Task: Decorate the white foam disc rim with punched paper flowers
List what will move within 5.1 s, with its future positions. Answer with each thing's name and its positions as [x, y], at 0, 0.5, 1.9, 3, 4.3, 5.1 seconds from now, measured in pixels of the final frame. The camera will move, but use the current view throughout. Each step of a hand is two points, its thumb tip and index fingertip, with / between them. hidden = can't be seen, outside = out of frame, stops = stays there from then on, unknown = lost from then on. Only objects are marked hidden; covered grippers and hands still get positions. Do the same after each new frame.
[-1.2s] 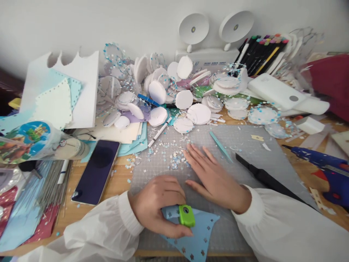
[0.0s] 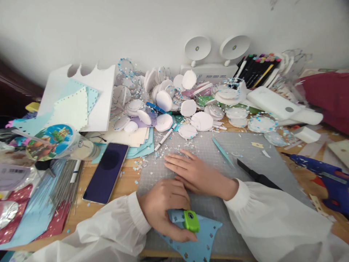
blue paper sheet with flower holes: [200, 238] [201, 238] [202, 238] [196, 243] [196, 245] [198, 241]
left hand: [201, 246]/[191, 220] [203, 252]/[189, 222] [203, 255]/[190, 223] [201, 261]/[184, 224] [201, 259]/[186, 225] [201, 250]/[183, 223]
right hand: [179, 175]/[167, 166] [189, 171]/[178, 159] [199, 164]/[188, 151] [159, 156]/[159, 157] [195, 160]/[184, 162] [205, 174]/[188, 162]

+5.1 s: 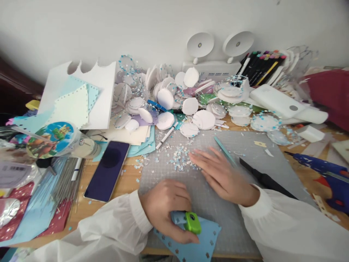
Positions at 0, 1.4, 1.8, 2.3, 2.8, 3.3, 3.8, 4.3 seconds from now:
green flower paper punch: [193, 223] [193, 222] [193, 221] [192, 221] [192, 221] [193, 221] [190, 209] [184, 199]
blue paper sheet with flower holes: [200, 239] [201, 238] [201, 237] [200, 238] [201, 237] [201, 237] [203, 229] [197, 219]
left hand: [203, 249]/[184, 221] [203, 246]/[190, 222] [204, 246]/[189, 222] [203, 245]/[189, 222] [204, 246]/[189, 221] [205, 244]/[191, 222] [199, 228]/[191, 214] [191, 205]/[186, 201]
right hand: [206, 172]/[189, 160] [206, 167]/[197, 157] [202, 173]/[191, 161] [208, 167]/[198, 161] [198, 177]/[184, 165] [192, 178]/[184, 158] [213, 161]/[207, 157] [209, 170]/[204, 177]

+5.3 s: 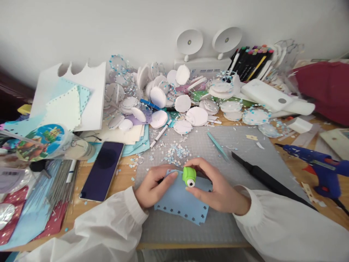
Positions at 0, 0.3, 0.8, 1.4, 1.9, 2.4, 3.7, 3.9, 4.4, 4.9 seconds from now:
green flower paper punch: [189, 177] [190, 176] [192, 175] [191, 176] [190, 177] [191, 179] [189, 187] [188, 187] [191, 175] [192, 181]
blue paper sheet with flower holes: [183, 199] [182, 198] [183, 196] [185, 198] [184, 199] [186, 203] [187, 213] [186, 212] [185, 198] [185, 201]
left hand: [178, 173]/[177, 188] [177, 172]/[178, 185] [177, 171]/[172, 185] [180, 178]/[185, 179] [179, 178]/[183, 181] [182, 183]/[183, 180] [188, 195]/[180, 185] [188, 195]/[179, 185] [192, 191]/[183, 174] [182, 182]/[175, 186]
right hand: [188, 187]/[186, 169] [187, 190]/[186, 168] [188, 187]/[185, 173] [185, 188]/[184, 173] [184, 189]/[184, 177] [187, 186]/[186, 180] [189, 190]/[191, 190] [188, 190]/[191, 190] [186, 183]/[185, 174] [187, 193]/[185, 179]

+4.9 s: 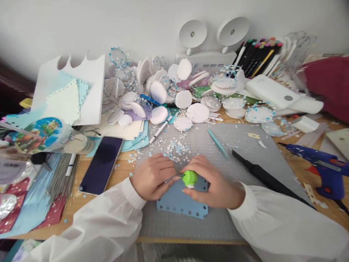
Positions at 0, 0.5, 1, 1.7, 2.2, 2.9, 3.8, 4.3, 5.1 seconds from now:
green flower paper punch: [190, 178] [188, 180] [186, 180] [187, 182] [186, 182] [186, 181] [185, 176] [193, 172] [190, 174]
blue paper sheet with flower holes: [182, 198] [181, 186] [191, 189] [192, 190] [192, 191] [192, 190] [184, 193] [182, 196] [181, 196]
teal tweezers: [218, 143] [218, 143] [218, 142] [214, 156] [207, 161] [211, 150] [216, 143] stops
left hand: [179, 179]/[173, 183] [193, 197]/[186, 172] [187, 187]/[189, 173] [188, 188]/[188, 175] [187, 187]/[189, 175] [187, 187]/[188, 176] [191, 185]/[184, 177] [179, 171]/[185, 174] [179, 171]/[184, 172]
right hand: [184, 190]/[182, 176] [185, 186]/[186, 181] [214, 144]/[219, 141] [211, 158]/[209, 158] [202, 163]/[201, 165] [209, 149]/[208, 149] [202, 169]/[200, 148] [190, 183]/[188, 168] [186, 188]/[186, 170]

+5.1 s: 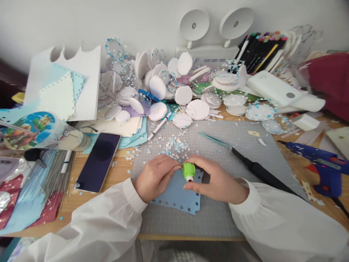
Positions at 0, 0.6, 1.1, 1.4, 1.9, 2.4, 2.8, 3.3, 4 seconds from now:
green flower paper punch: [189, 171] [190, 172] [193, 167] [187, 176] [185, 180] [184, 181] [185, 181] [184, 185] [183, 179]
blue paper sheet with flower holes: [179, 194] [179, 191] [181, 186] [176, 192] [176, 200] [177, 203] [175, 192] [179, 195] [187, 188]
left hand: [178, 168]/[182, 169] [179, 169]/[184, 170] [178, 170]/[181, 162] [193, 197]/[184, 167] [192, 193]/[179, 177] [193, 196]/[178, 180] [192, 188]/[181, 176] [192, 196]/[186, 180] [186, 186]/[185, 172]
right hand: [184, 185]/[184, 167] [184, 181]/[183, 168] [188, 174]/[187, 166] [185, 181]/[183, 175] [185, 184]/[183, 182] [186, 184]/[183, 184] [188, 178]/[177, 177] [185, 182]/[176, 180] [213, 141]/[214, 138]

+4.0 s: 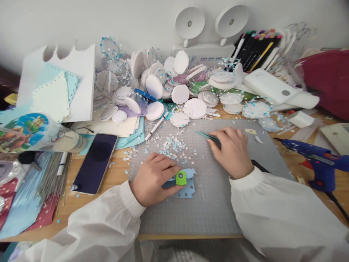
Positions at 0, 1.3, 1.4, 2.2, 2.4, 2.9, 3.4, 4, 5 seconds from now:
green flower paper punch: [181, 178] [181, 179] [181, 179] [181, 178] [181, 178] [182, 179] [183, 177] [190, 169] [189, 170]
blue paper sheet with flower holes: [184, 187] [184, 187] [184, 187] [184, 187] [184, 187] [183, 190] [174, 199] [174, 197] [174, 196]
teal tweezers: [210, 137] [201, 157] [200, 156] [209, 140] [214, 137] [220, 137] [213, 139] stops
left hand: [183, 185]/[182, 171] [184, 184]/[183, 171] [184, 184]/[182, 171] [184, 184]/[183, 171] [184, 184]/[182, 171] [189, 192]/[182, 176] [184, 177]/[180, 182] [176, 172]/[178, 178] [176, 172]/[177, 180]
right hand: [210, 140]/[211, 137] [195, 161]/[199, 161] [195, 159]/[199, 159] [209, 139]/[211, 139] [214, 136]/[216, 136] [219, 134]/[223, 135] [181, 192]/[178, 173] [188, 180]/[185, 164] [185, 182]/[182, 168]

